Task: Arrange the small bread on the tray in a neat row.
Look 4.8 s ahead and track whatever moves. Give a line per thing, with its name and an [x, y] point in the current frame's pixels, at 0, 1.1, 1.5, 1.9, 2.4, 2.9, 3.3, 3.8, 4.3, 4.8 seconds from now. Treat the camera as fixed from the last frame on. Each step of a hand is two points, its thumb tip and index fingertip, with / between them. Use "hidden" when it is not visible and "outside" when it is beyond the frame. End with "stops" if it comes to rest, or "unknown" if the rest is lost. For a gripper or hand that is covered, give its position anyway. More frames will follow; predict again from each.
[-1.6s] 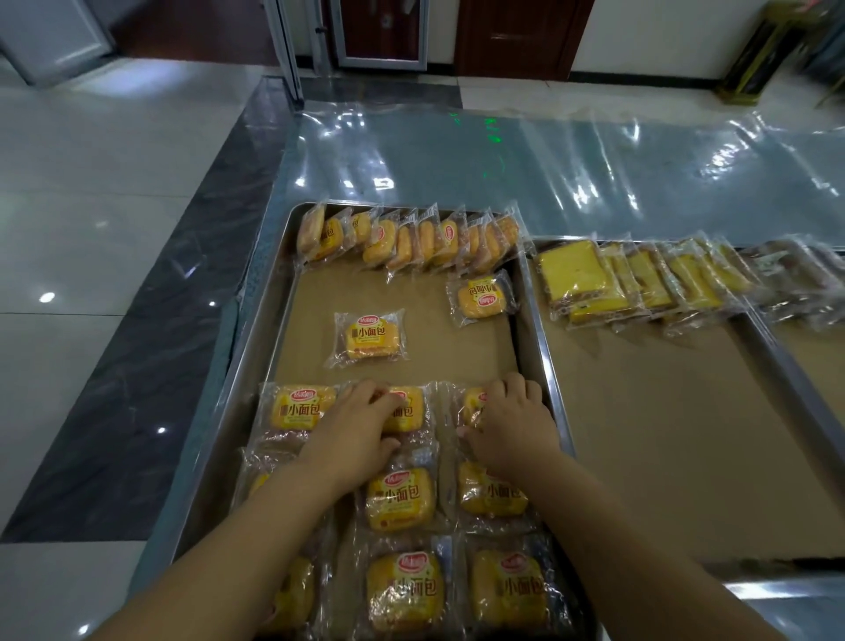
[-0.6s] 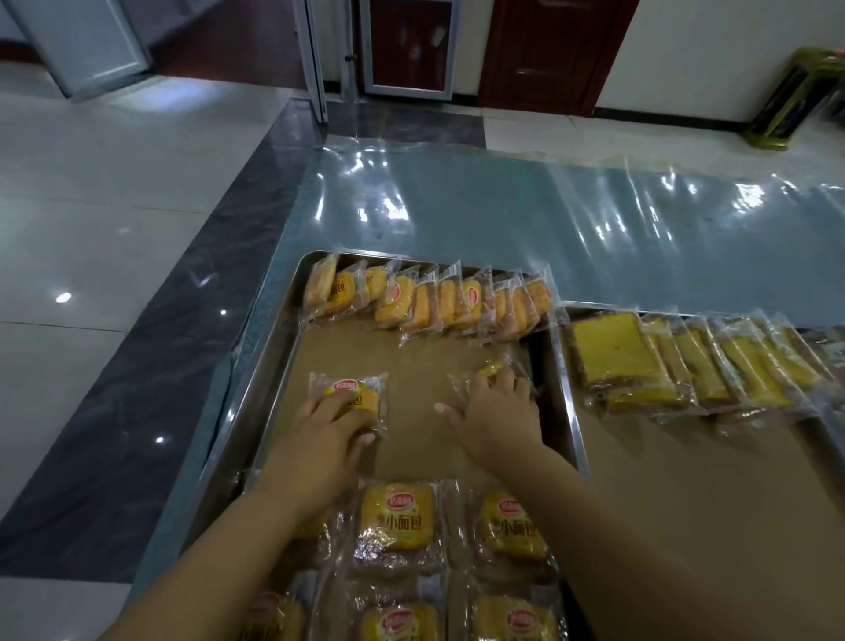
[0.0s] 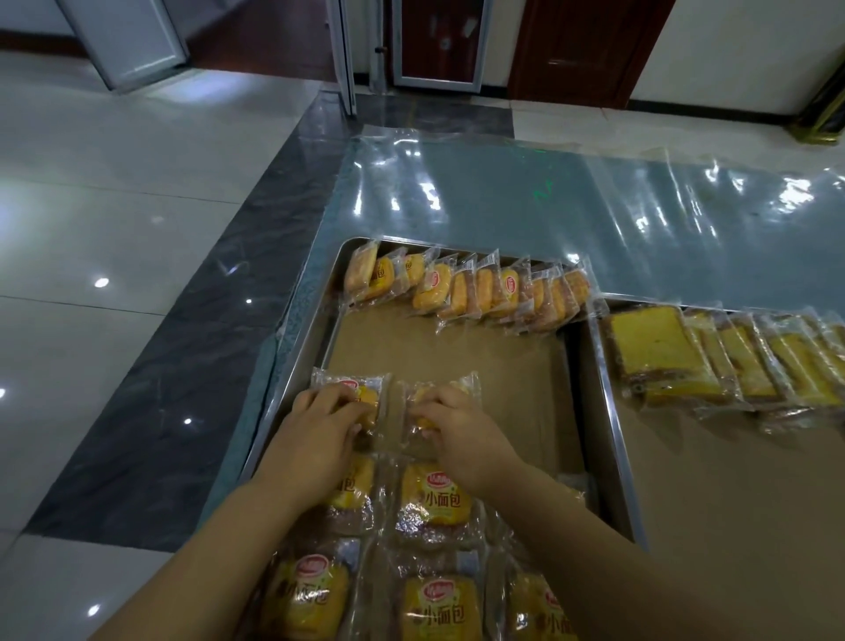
small wrapped bun: [360, 268] [362, 256] [363, 269] [420, 325] [445, 358] [418, 344] [370, 352] [375, 347] [368, 338] [368, 338]
small wrapped bun: [380, 278] [383, 274] [417, 290] [519, 366] [527, 410] [524, 413] [522, 424] [523, 433] stops
small wrapped bun: [412, 270] [412, 270] [412, 270] [412, 270] [412, 270] [412, 270] [412, 270] [412, 270] [402, 269] [391, 258]
small wrapped bun: [433, 287] [433, 287] [433, 287] [433, 287] [433, 287] [433, 287] [433, 287] [433, 287] [431, 282] [447, 272]
left hand: [358, 418]/[373, 397] [366, 280]/[362, 253] [340, 276]/[340, 262] [383, 315]/[388, 293] [416, 338]/[422, 327] [439, 365]/[429, 348] [394, 374]/[388, 344] [388, 324]/[384, 310] [398, 268]/[384, 262] [395, 261]/[364, 240]
right hand: [429, 429]/[407, 407] [407, 274]/[404, 273] [455, 285]/[449, 278] [575, 371]/[566, 365] [554, 412]/[568, 391] [503, 434]/[507, 396] [509, 445]/[508, 411] [487, 352]/[489, 332] [427, 290]/[453, 281] [462, 285]/[462, 263]

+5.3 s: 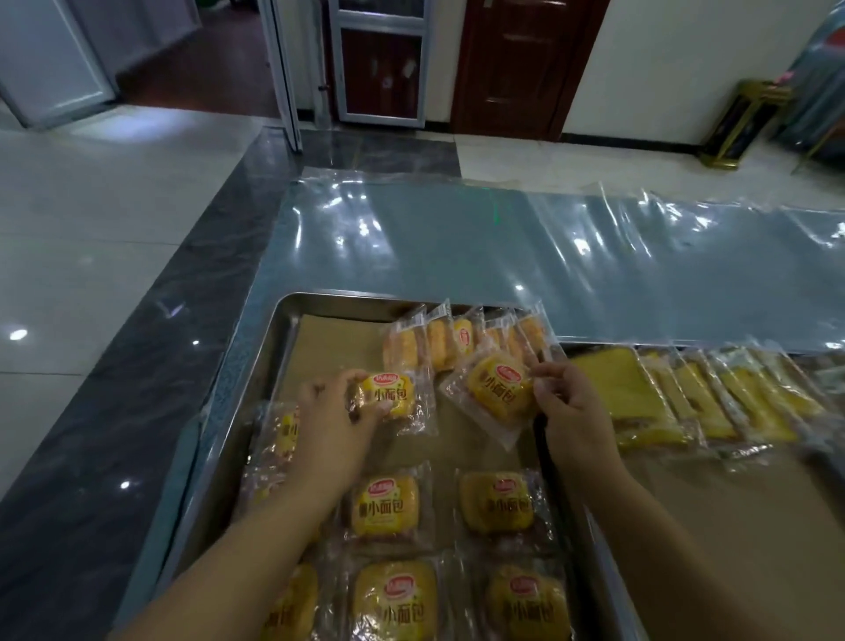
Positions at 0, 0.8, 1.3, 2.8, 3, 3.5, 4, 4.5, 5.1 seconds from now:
small wrapped bun: [384, 395] [412, 428] stops
small wrapped bun: [499, 385] [491, 426] [491, 433] stops
small wrapped bun: [401, 349] [401, 349] [405, 347] [309, 357] stops
small wrapped bun: [438, 344] [438, 344] [438, 344] [376, 329] [383, 340] [391, 375] [409, 379] [399, 381] [399, 381]
small wrapped bun: [462, 338] [462, 338] [462, 338] [462, 338] [462, 338] [462, 338] [452, 346] [388, 316] [325, 319]
small wrapped bun: [492, 338] [492, 338] [492, 338] [492, 338] [492, 338] [492, 338] [492, 338] [492, 338] [477, 348]
left hand: [389, 401]/[374, 372] [428, 457]/[429, 412] [421, 385]/[408, 333] [324, 378]/[334, 359] [321, 381]/[330, 361] [344, 383]/[351, 368] [412, 374]/[418, 349] [339, 358]/[343, 339] [350, 351]/[342, 316]
right hand: [537, 379]/[527, 371] [484, 451]/[475, 422] [461, 370]/[452, 343] [374, 360]/[373, 319] [389, 362]/[379, 328] [408, 372]/[399, 361] [473, 350]/[481, 342] [408, 296]/[393, 288] [459, 348]/[461, 335]

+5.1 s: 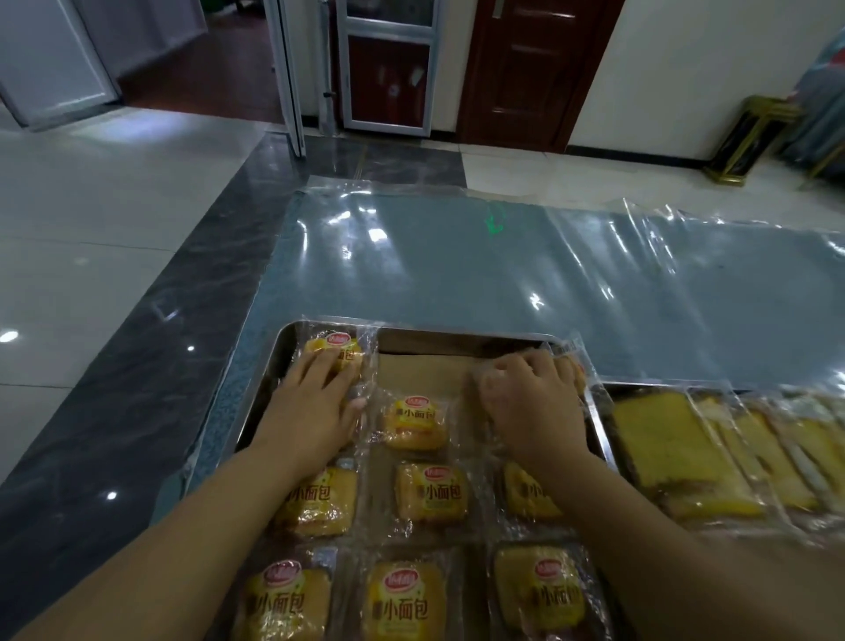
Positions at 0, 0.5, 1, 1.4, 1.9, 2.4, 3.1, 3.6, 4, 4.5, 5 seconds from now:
small wrapped bun: [508, 395] [494, 401] [449, 371] [420, 377] [417, 366] [417, 363] [433, 376] stops
small wrapped bun: [544, 394] [544, 394] [544, 394] [544, 394] [544, 394] hidden hidden [533, 407] [516, 443] [523, 434] [530, 428]
small wrapped bun: [572, 370] [572, 370] [572, 370] [572, 370] [572, 370] [572, 370] [572, 370] [572, 370] [572, 370] [561, 375] [560, 355]
left hand: [363, 393]/[353, 350] [361, 412]/[358, 368] [409, 455]/[429, 424] [349, 411]/[357, 382] [349, 413]/[349, 376] [350, 413]/[347, 378] [398, 421]/[399, 390] [445, 450]/[454, 424] [437, 435]/[441, 413] [501, 456]/[502, 419] [505, 422]/[499, 412]
right hand: [491, 393]/[493, 377] [521, 407]/[524, 399] [471, 381]/[463, 366] [440, 400]/[423, 382] [447, 363]/[460, 349] [442, 326]/[410, 305] [489, 382]/[494, 361] [552, 408]/[550, 400] [538, 462]/[525, 450] [587, 385]/[588, 379] [589, 336]/[578, 339]

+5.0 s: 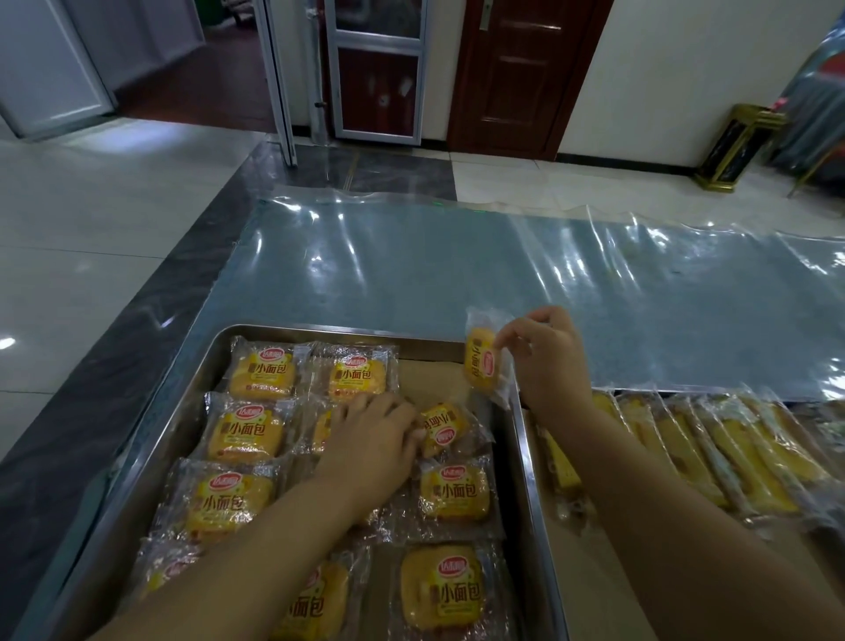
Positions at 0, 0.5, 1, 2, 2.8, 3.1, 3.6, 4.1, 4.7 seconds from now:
small wrapped bun: [442, 428] [438, 431] [435, 428] [447, 375] stops
small wrapped bun: [483, 358] [438, 380] [383, 370] [409, 423] [442, 429] [445, 431] [449, 435] stops
left hand: [424, 423]/[423, 414] [427, 370]/[426, 322] [371, 373]/[354, 349] [402, 413]/[401, 385] [357, 414]/[357, 384] [374, 422]/[368, 371] [378, 425]/[376, 376] [356, 520]/[362, 470] [365, 600]/[364, 513]
right hand: [510, 340]/[500, 342] [468, 361]/[449, 352] [440, 429]/[467, 400] [455, 355]/[450, 339] [453, 417]/[454, 392] [411, 401]/[429, 354] [408, 409]/[426, 363] [423, 522]/[438, 463] [429, 569]/[439, 490]

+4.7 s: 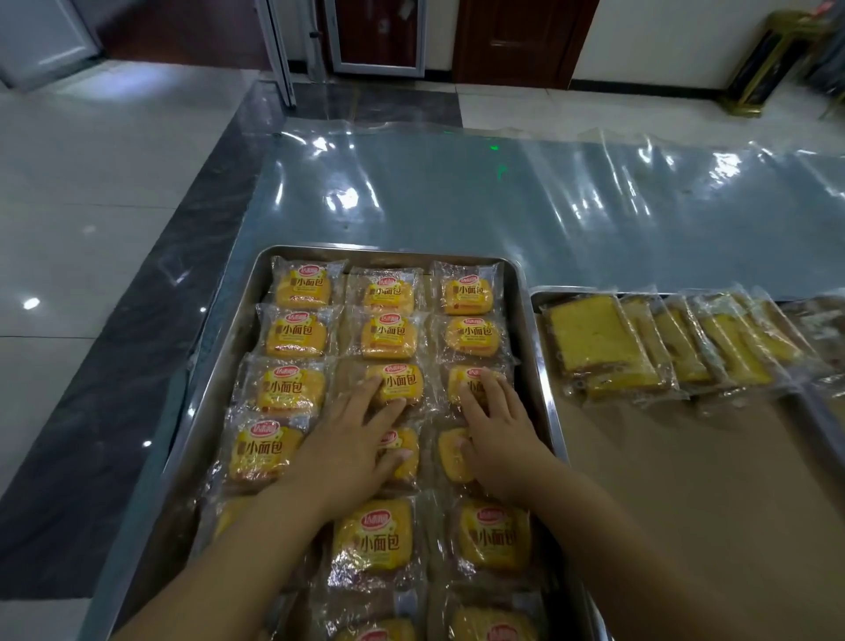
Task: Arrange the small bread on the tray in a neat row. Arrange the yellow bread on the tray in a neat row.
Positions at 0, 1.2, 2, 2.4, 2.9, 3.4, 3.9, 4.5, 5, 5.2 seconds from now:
wrapped yellow bread slice: [627, 367] [627, 367] [627, 367] [627, 367] [627, 367] [627, 367] [627, 367] [627, 367] [619, 364] [628, 390]
left hand: [407, 445]/[401, 388] [395, 599]/[393, 516] outside outside [284, 524]/[274, 446] [302, 521]/[306, 453] [542, 534]/[535, 504] [625, 399]/[605, 386] [614, 343]/[575, 361] [628, 357]/[570, 338]
right hand: [456, 429]/[462, 372] [473, 621]/[472, 542] outside outside outside/[362, 600] outside/[425, 616] [689, 569]/[669, 529] [705, 409]/[707, 403] [657, 377]/[670, 369] [682, 393]/[686, 368]

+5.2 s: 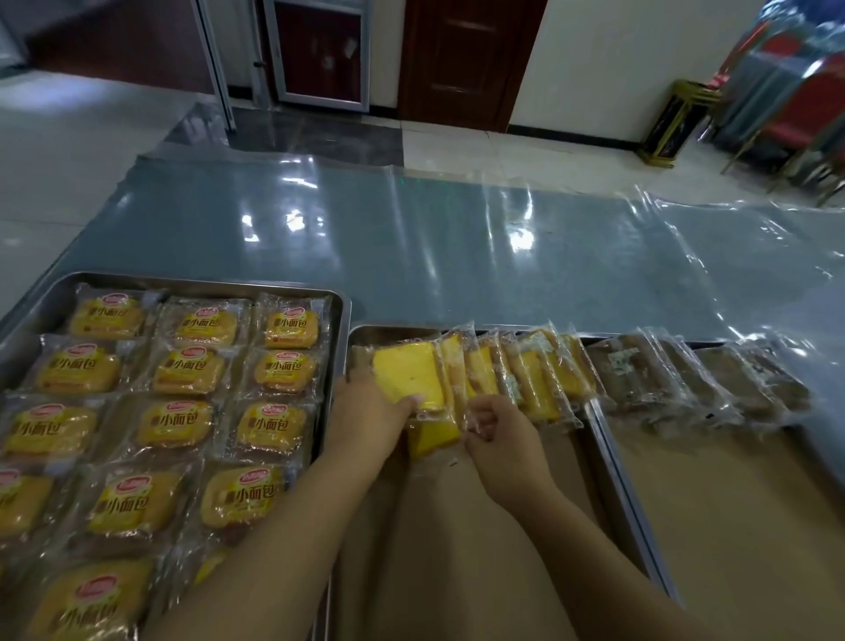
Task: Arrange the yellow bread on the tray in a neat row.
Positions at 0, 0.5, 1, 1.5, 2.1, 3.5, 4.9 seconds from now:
wrapped yellow bread slice: [408, 377] [391, 579] [429, 628] outside outside outside hidden
wrapped yellow bread slice: [436, 427] [554, 596] [534, 608] outside outside outside hidden
wrapped yellow bread slice: [456, 369] [456, 369] [456, 369] [456, 369] [456, 369] [451, 533] [440, 575]
wrapped yellow bread slice: [482, 371] [482, 371] [482, 371] [482, 371] [482, 371] [559, 548] [560, 549]
left hand: [419, 394]/[374, 374] [386, 579]/[385, 533] outside/[450, 608] outside [464, 454]/[444, 456] [393, 578]/[428, 550] [493, 434]/[490, 385]
right hand: [465, 431]/[465, 406] [611, 559]/[583, 545] outside/[556, 602] outside [536, 464]/[535, 441] [599, 516]/[575, 507] [557, 410]/[567, 389]

